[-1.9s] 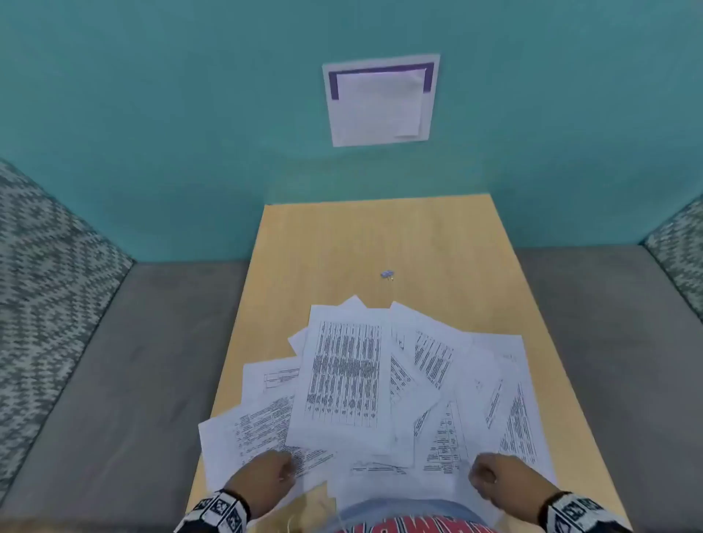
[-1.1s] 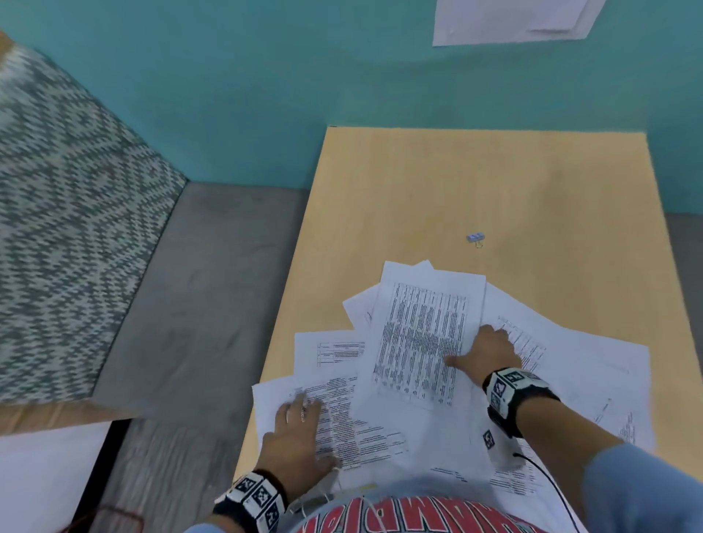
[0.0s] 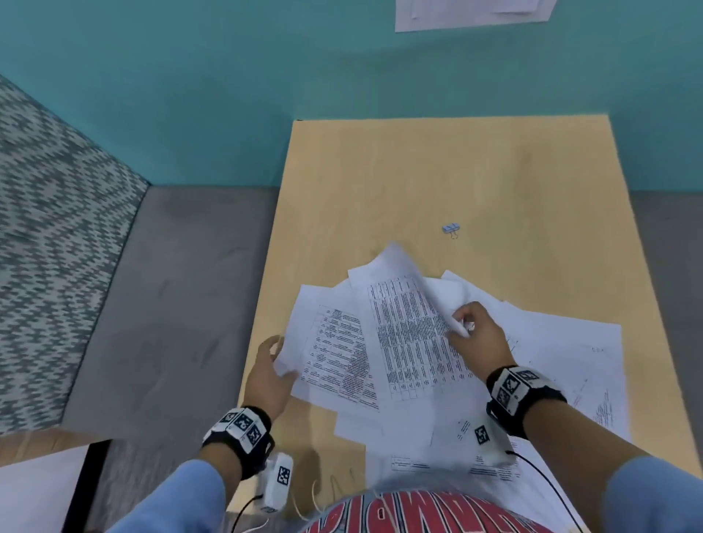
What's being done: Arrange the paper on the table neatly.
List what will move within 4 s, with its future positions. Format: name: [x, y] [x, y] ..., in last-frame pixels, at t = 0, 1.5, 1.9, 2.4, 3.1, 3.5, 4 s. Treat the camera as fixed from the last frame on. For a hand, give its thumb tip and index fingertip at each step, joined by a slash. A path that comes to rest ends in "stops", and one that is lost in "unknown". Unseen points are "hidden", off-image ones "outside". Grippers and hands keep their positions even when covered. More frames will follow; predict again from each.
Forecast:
stack of printed white papers: [404, 346] [424, 382] [441, 374] [447, 376] [583, 417] [588, 442] [588, 424]
left hand: [297, 373]/[281, 343] [339, 366]/[322, 334] [340, 356]/[334, 346] [367, 361]/[348, 362] [365, 366]/[352, 355] [449, 372]/[440, 355] [443, 350]/[450, 350]
right hand: [452, 335]/[458, 324] [480, 375]/[477, 361] [505, 377]/[504, 370] [504, 390]/[504, 382] [637, 427]/[640, 415] [677, 480]/[665, 457] [671, 450]/[662, 425]

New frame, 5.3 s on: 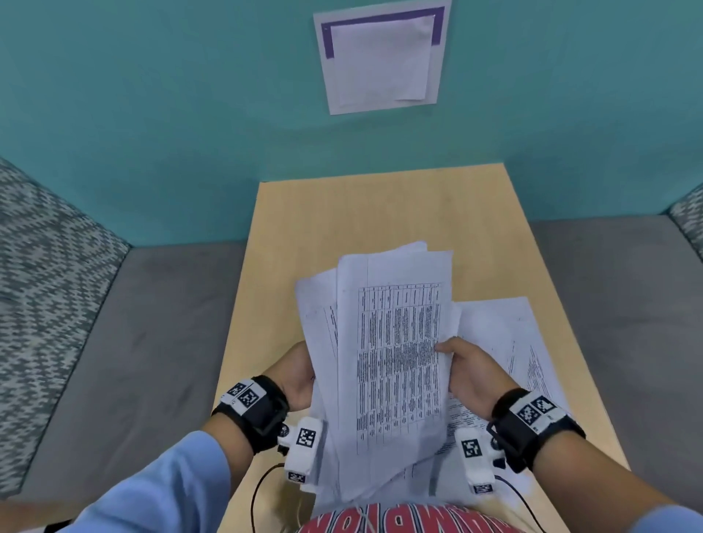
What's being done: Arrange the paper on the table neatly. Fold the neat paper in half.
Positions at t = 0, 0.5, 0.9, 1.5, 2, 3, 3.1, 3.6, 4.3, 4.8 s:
stack of printed white papers: [387, 368] [400, 309] [432, 287] [419, 304] [421, 307] [421, 328] [426, 332] [573, 398] [554, 429] [536, 432]
left hand: [349, 334]/[367, 344] [354, 319]/[352, 293] [370, 301]/[371, 279] [380, 305]/[376, 295] [389, 307]/[387, 286] [401, 348]/[400, 333] [401, 356]/[398, 343] [413, 416]/[396, 357] [437, 381]/[411, 351] [441, 391]/[431, 354]
right hand: [434, 346]/[426, 344] [455, 320]/[447, 292] [482, 322]/[481, 324] [454, 307]/[458, 296] [453, 306]/[458, 297] [439, 344]/[446, 352] [446, 337]/[464, 358] [607, 395]/[608, 393] [594, 428]/[589, 411] [578, 427]/[570, 412]

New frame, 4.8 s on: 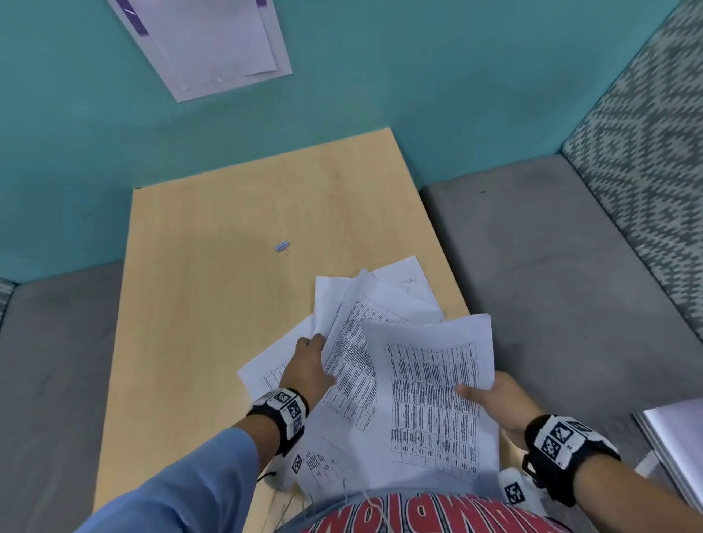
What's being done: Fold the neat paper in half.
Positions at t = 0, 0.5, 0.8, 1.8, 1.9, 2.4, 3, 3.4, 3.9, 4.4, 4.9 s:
stack of printed white papers: [423, 401] [420, 361] [350, 347] [285, 322] [290, 333] [278, 335] [242, 370] [244, 323] [267, 351] [238, 318] [261, 339]
left hand: [335, 380]/[324, 344] [287, 346]/[286, 337] [275, 348]/[280, 328] [242, 345]/[239, 326] [253, 357]/[248, 333] [246, 349]/[247, 333] [185, 383]/[200, 345] [180, 367]/[169, 365] [217, 370]/[217, 331] [204, 338]/[208, 325] [234, 358]/[234, 349]
right hand: [457, 389]/[452, 375] [463, 362]/[465, 344] [404, 325]/[397, 311] [313, 331]/[324, 341] [312, 335]/[333, 356] [298, 335]/[303, 330] [281, 327]/[268, 332] [319, 339]/[314, 324] [311, 335]/[288, 334] [271, 292]/[308, 224] [293, 339]/[317, 357]

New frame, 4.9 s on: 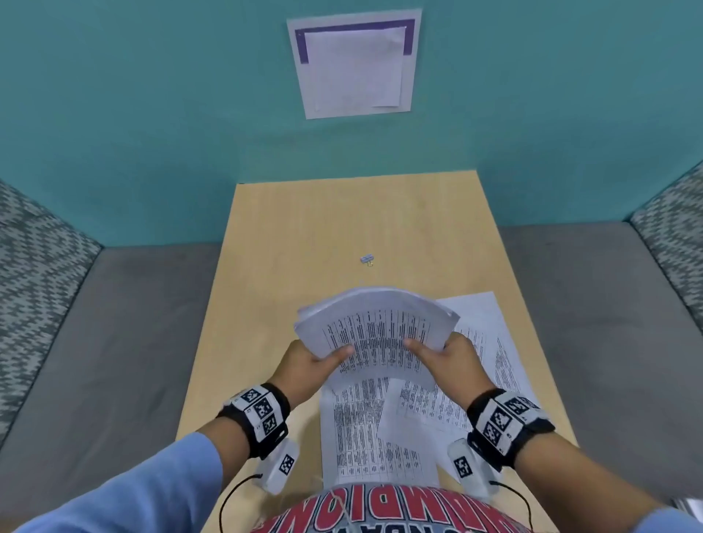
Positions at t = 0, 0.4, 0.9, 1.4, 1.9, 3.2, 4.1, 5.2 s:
stack of printed white papers: [377, 335] [311, 350] [281, 352] [254, 375] [232, 380] [251, 385] [305, 360] [270, 360]
left hand: [355, 347]/[349, 339] [282, 341]/[269, 355] [253, 351]/[250, 342] [226, 378]/[223, 365] [201, 383]/[202, 373] [221, 390]/[223, 380] [279, 360]/[277, 361] [240, 357]/[239, 359]
right hand: [406, 342]/[427, 362] [445, 374]/[503, 384] [464, 380]/[481, 366] [388, 396]/[406, 381] [356, 415]/[383, 388] [470, 346]/[491, 338] [497, 368]/[488, 357] [464, 425]/[465, 414]

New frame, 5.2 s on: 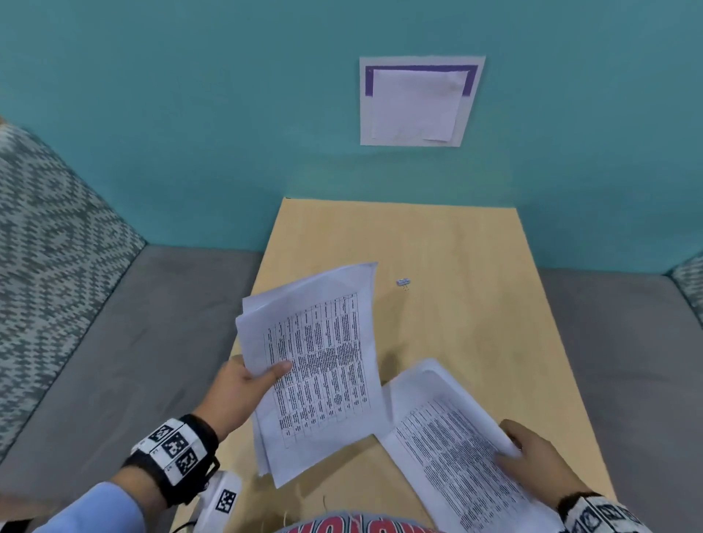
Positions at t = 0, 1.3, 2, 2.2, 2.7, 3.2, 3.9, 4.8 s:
stack of printed white papers: [316, 366] [449, 343] [420, 345] [416, 360] [418, 364] [427, 365] [442, 333] [408, 359]
left hand: [291, 359]/[286, 362] [406, 356]/[405, 342] [385, 343]/[380, 335] [381, 354]/[377, 339] [390, 367]/[385, 352] [402, 336]/[415, 337] [354, 329]/[353, 307] [355, 369]/[351, 357]
right hand: [500, 462]/[502, 451] [476, 368]/[480, 353] [453, 347]/[453, 342] [452, 359]/[455, 348] [445, 371]/[445, 358] [479, 349]/[493, 299] [520, 332]/[517, 312] [461, 373]/[460, 366]

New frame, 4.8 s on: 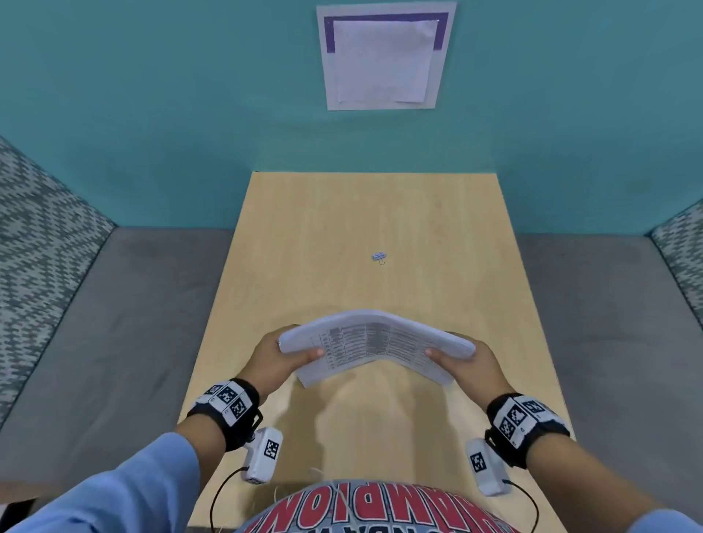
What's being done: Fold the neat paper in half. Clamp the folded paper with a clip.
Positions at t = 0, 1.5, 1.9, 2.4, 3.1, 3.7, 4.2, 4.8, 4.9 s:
stack of printed white papers: [376, 339] [410, 309] [386, 330] [387, 331] [379, 349] [388, 342] [309, 347] [298, 324] [298, 325]
small blue binder clip: [379, 256] [379, 256] [379, 256] [379, 256] [379, 256] [379, 256] [379, 256] [384, 274] [388, 282]
left hand: [322, 351]/[318, 339] [368, 309]/[370, 303] [371, 341]/[364, 320] [360, 304]/[362, 300] [345, 280]/[350, 297] [357, 321]/[356, 311] [281, 303]/[286, 317] [267, 287]/[274, 295] [268, 288]/[276, 293]
right hand: [428, 350]/[428, 343] [466, 308]/[459, 288] [409, 341]/[413, 337] [419, 330]/[417, 313] [444, 293]/[437, 290] [434, 270]/[425, 272] [384, 273]/[383, 271] [392, 278]/[385, 274] [392, 283]/[389, 285]

